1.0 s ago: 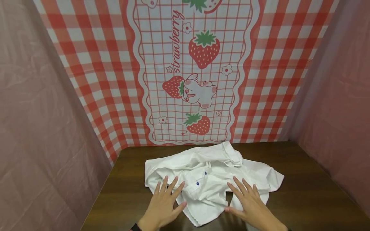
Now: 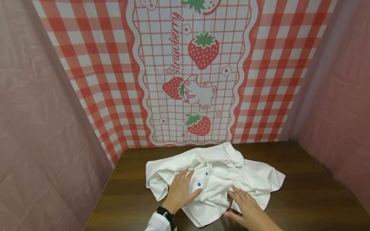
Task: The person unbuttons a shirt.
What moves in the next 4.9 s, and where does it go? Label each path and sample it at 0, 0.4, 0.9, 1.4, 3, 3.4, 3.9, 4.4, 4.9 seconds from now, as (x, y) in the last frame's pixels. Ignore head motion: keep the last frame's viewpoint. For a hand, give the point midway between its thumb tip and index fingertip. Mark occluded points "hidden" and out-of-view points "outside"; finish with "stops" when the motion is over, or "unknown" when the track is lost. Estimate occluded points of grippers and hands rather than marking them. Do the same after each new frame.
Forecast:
white button-up shirt: (213, 182) (213, 182) (213, 182) (213, 185) (208, 201) (208, 200) (206, 205) (200, 208) (208, 213)
left hand: (201, 179) (202, 181) (202, 180) (204, 187) unknown
right hand: (229, 201) (227, 202) (228, 204) (228, 206) (240, 172) (234, 175) (213, 187) (205, 214) (232, 187)

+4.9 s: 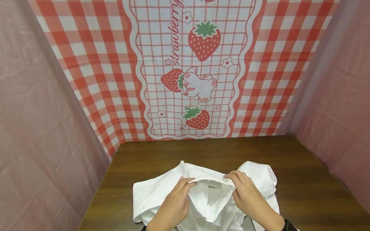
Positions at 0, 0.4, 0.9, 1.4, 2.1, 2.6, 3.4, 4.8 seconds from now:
white button-up shirt: (207, 208) (207, 210) (208, 210) (208, 210) (209, 209) (204, 189) (205, 190) (201, 189)
left hand: (194, 189) (194, 191) (198, 184) (196, 196) (170, 184) (169, 140) (175, 190) (164, 171)
right hand: (232, 183) (232, 189) (238, 186) (245, 178) (251, 186) (233, 139) (257, 193) (248, 192)

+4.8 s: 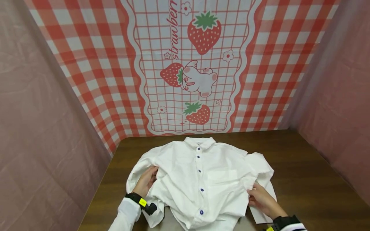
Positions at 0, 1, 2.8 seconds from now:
left hand: (164, 167) (152, 167) (170, 187)
right hand: (249, 188) (266, 190) (242, 200)

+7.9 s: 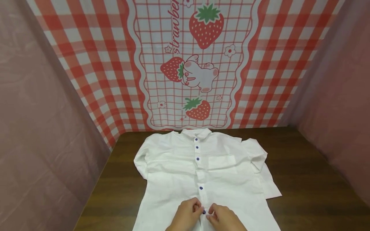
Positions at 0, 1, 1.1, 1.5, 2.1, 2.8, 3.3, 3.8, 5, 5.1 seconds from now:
left hand: (206, 208) (215, 192) (217, 192) (220, 196) (216, 198) (211, 199) (198, 211) (189, 211) (197, 224) (196, 219)
right hand: (211, 214) (215, 194) (217, 192) (219, 193) (219, 195) (224, 196) (236, 204) (237, 203) (209, 199) (210, 197)

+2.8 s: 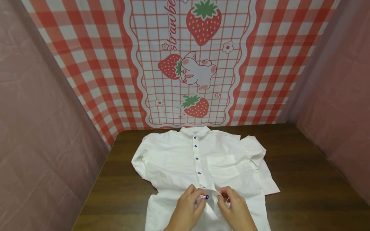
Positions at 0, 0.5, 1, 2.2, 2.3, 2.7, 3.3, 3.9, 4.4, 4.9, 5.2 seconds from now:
left hand: (209, 196) (196, 209) (188, 208) (196, 221) (194, 217) (194, 194) (208, 188) (207, 194) stops
right hand: (222, 193) (235, 201) (236, 200) (207, 196) (208, 195) (210, 191) (211, 189) (208, 192) (208, 192) (209, 191) (213, 187)

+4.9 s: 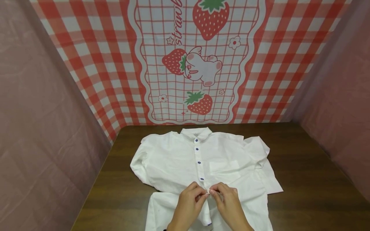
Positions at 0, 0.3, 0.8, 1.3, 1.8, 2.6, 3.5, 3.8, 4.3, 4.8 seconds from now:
left hand: (211, 195) (210, 193) (208, 194) (200, 200) (201, 203) (205, 198) (214, 184) (215, 188) (212, 194) (211, 195)
right hand: (212, 190) (217, 186) (225, 186) (232, 189) (208, 184) (214, 175) (218, 187) (218, 189) (213, 191) (212, 192)

